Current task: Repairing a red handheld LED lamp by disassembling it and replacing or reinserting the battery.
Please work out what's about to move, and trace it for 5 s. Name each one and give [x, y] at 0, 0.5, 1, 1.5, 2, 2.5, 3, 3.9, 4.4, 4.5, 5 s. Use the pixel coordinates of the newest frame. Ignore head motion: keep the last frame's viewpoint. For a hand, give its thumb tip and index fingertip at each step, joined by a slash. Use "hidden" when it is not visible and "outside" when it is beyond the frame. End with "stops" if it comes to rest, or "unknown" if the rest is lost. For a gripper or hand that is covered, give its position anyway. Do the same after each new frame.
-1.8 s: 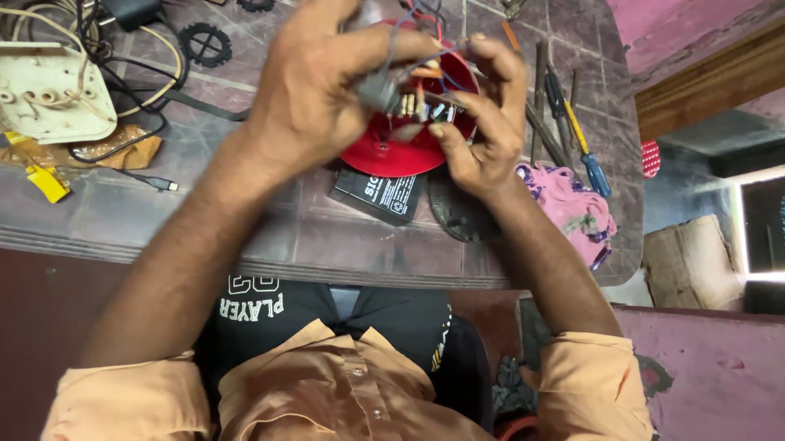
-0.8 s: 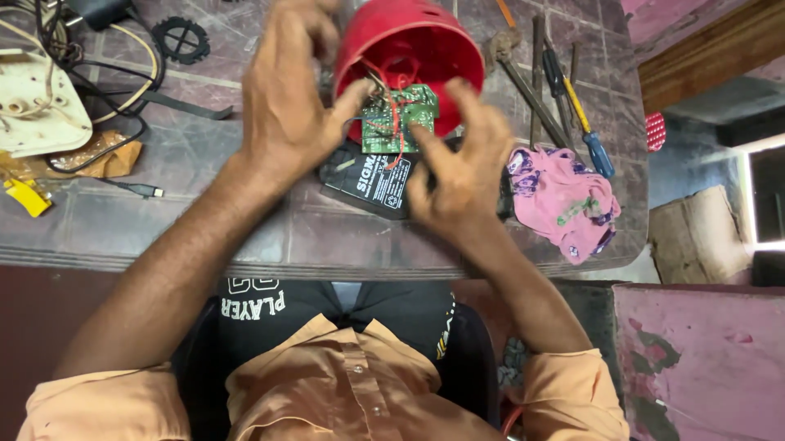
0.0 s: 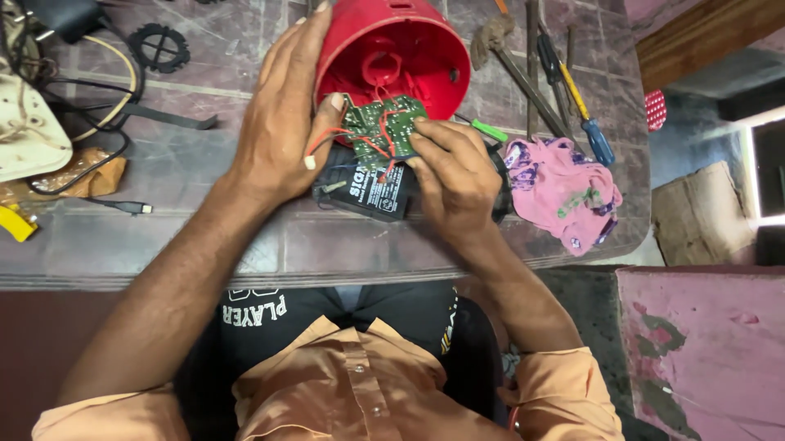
green circuit board with wires: [385, 131] [385, 129] [379, 132] [381, 127] [385, 132] [386, 127] [377, 122] [421, 123] [403, 130] [398, 126] [414, 121]
left hand: [334, 102]/[315, 17] [338, 103]/[319, 24] [335, 98]/[315, 21] [334, 99]/[318, 22] [336, 105]/[322, 26] [339, 110]/[320, 29] [336, 119]/[308, 29] [342, 122]/[317, 55] [361, 173]/[386, 131] [384, 224]/[413, 200] [386, 353]/[421, 307]
right hand: [411, 155]/[414, 134] [411, 158]/[416, 139] [402, 165]/[408, 146] [418, 154]/[421, 137] [412, 168]/[416, 147] [409, 161]/[408, 140] [397, 158]/[395, 137] [444, 130]/[450, 121] [438, 141]/[442, 135] [429, 152]/[439, 140] [425, 150]/[444, 142]

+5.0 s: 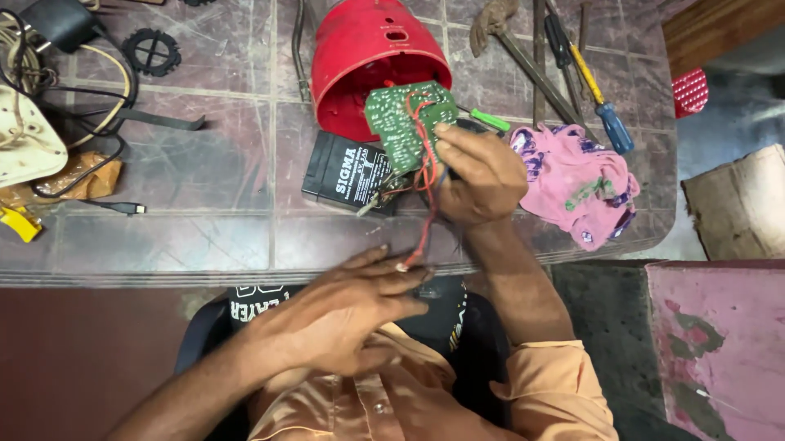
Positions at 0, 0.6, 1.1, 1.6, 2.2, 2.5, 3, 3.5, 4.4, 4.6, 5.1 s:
red LED lamp body: [380, 64] [380, 64] [380, 64] [390, 43] [411, 46] [414, 46] [412, 48] [408, 44] [411, 48] [409, 48] [404, 40]
green circuit board with wires: [410, 123] [405, 138] [478, 122] [418, 133] [401, 119] [408, 111] [406, 110] [407, 117] [402, 106] [404, 104] [407, 99]
left hand: [385, 355]/[421, 310] [434, 277]/[402, 165] [351, 217]/[335, 151] [331, 74]/outside [348, 104]/[328, 12] [354, 101]/[332, 9] [355, 98]/[330, 11] [350, 95]/[325, 9] [350, 102]/[331, 17] [349, 102]/[331, 19] [346, 96]/[328, 11]
right hand: [422, 152]/[440, 143] [424, 164]/[438, 165] [458, 165]/[497, 145] [447, 162]/[458, 148] [426, 145]/[436, 136] [432, 137]/[441, 128] [429, 135]/[438, 126] [428, 144]/[437, 136] [424, 130]/[435, 123] [427, 125]/[440, 111] [437, 124]/[451, 90]

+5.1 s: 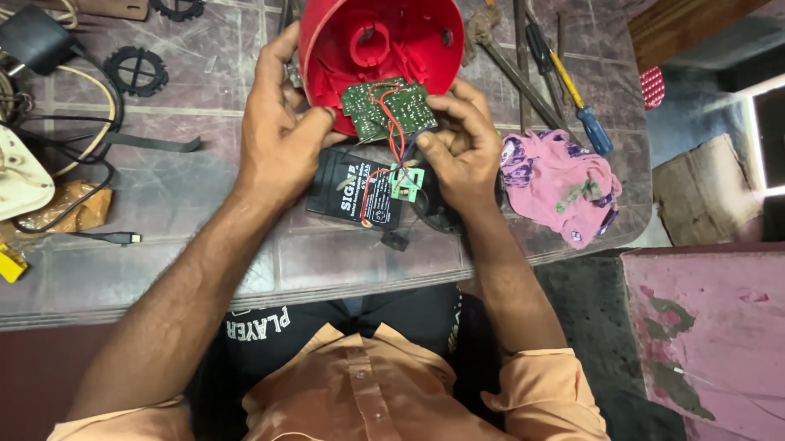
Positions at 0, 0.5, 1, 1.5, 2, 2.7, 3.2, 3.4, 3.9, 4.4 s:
red LED lamp body: [380, 51] [394, 63] [396, 63] [387, 60] [397, 62] [400, 65] [399, 63] [387, 57] [397, 64] [396, 65]
green circuit board with wires: [388, 109] [396, 115] [397, 116] [391, 112] [398, 120] [397, 121] [392, 120] [393, 131] [378, 108] [372, 108]
left hand: [325, 110]/[300, 24] [339, 116]/[320, 39] [341, 114]/[322, 38] [331, 116]/[307, 36] [334, 123]/[308, 43] [333, 125]/[313, 47] [331, 119]/[313, 46] [327, 115]/[306, 40] [331, 122]/[311, 45] [334, 124]/[315, 49]
right hand: [419, 133]/[431, 98] [425, 142]/[477, 51] [440, 134]/[466, 59] [436, 129]/[446, 136] [443, 126]/[430, 160] [436, 130]/[426, 163] [412, 150]/[412, 130] [423, 152]/[415, 142] [404, 136]/[404, 117] [394, 134]/[396, 117]

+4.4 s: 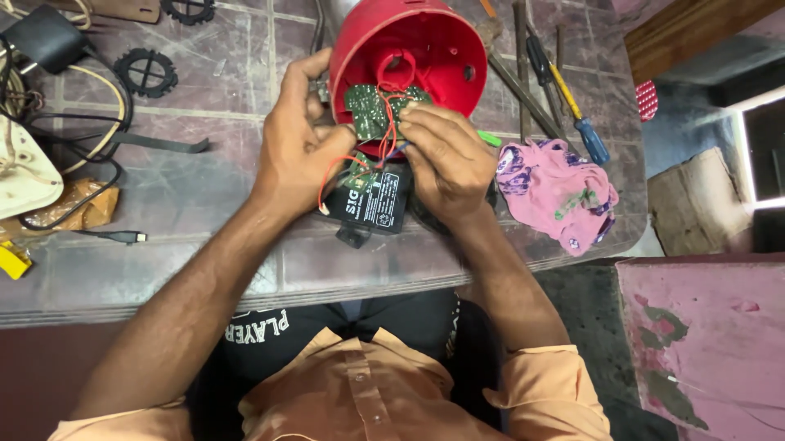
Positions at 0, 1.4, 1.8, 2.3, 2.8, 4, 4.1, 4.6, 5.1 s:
red LED lamp body: [407, 71] [412, 76] [414, 76] [408, 73] [411, 76] [407, 49] [409, 43] [427, 60] [385, 59]
green circuit board with wires: [384, 113] [391, 130] [393, 122] [388, 121] [390, 124] [379, 86] [378, 79] [397, 107] [359, 102]
left hand: [344, 127]/[327, 54] [343, 119]/[337, 57] [344, 120]/[332, 57] [341, 118]/[329, 56] [344, 120]/[332, 57] [345, 104]/[326, 42] [343, 96]/[322, 33] [340, 81]/[319, 43] [288, 68]/[283, 38]
right hand: [404, 138]/[408, 122] [418, 157]/[414, 143] [415, 147]/[413, 134] [415, 143]/[410, 131] [413, 146]/[412, 135] [415, 117]/[408, 97] [418, 116]/[411, 88] [453, 124]/[448, 63] [413, 139]/[422, 92]

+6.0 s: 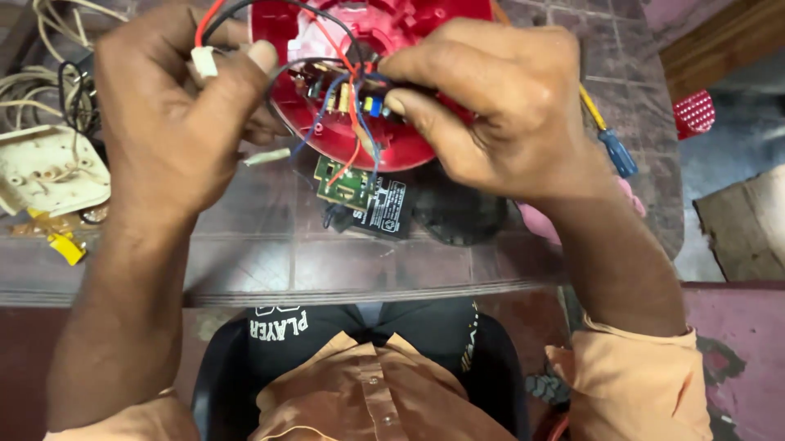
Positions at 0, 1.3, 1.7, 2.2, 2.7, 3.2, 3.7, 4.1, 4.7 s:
red LED lamp body: [372, 59] [370, 68] [370, 76] [368, 79] [367, 85] [371, 84] [376, 108] [392, 152] [400, 157]
green circuit board with wires: [346, 93] [345, 120] [378, 112] [361, 131] [421, 98] [355, 156] [368, 182] [402, 219] [400, 210]
left hand: [259, 47]/[258, 53] [267, 78]/[258, 67] [273, 100]/[259, 79] [271, 107]/[257, 87] [278, 109]/[261, 89] [288, 109]/[266, 91] [312, 148]/[287, 124] [346, 214]/[311, 180] [348, 220]/[320, 187]
right hand: [399, 93]/[393, 69] [412, 106]/[404, 101] [453, 81]/[446, 75] [419, 109]/[403, 103] [448, 146]/[467, 127] [412, 149]/[385, 123] [407, 238]/[366, 197] [424, 260]/[398, 239] [409, 241]/[401, 235]

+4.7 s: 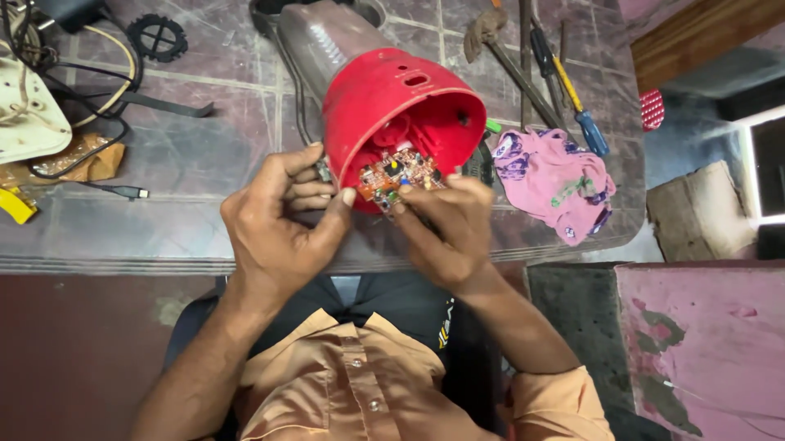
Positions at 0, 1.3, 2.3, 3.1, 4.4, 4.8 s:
red LED lamp body: [402, 123] [383, 102] [374, 101] [383, 109] [374, 100] [392, 96]
green circuit board with wires: [397, 179] [373, 163] [366, 168] [375, 169] [378, 163] [385, 162]
left hand: [345, 187]/[316, 150] [314, 160]/[290, 128] [320, 165]/[292, 131] [330, 160]/[299, 139] [323, 167]/[277, 119] [328, 140]/[292, 104]
right hand: [405, 212]/[399, 205] [395, 183]/[382, 139] [403, 205]/[363, 154] [385, 193]/[386, 182] [436, 253]/[506, 191] [393, 230]/[436, 185]

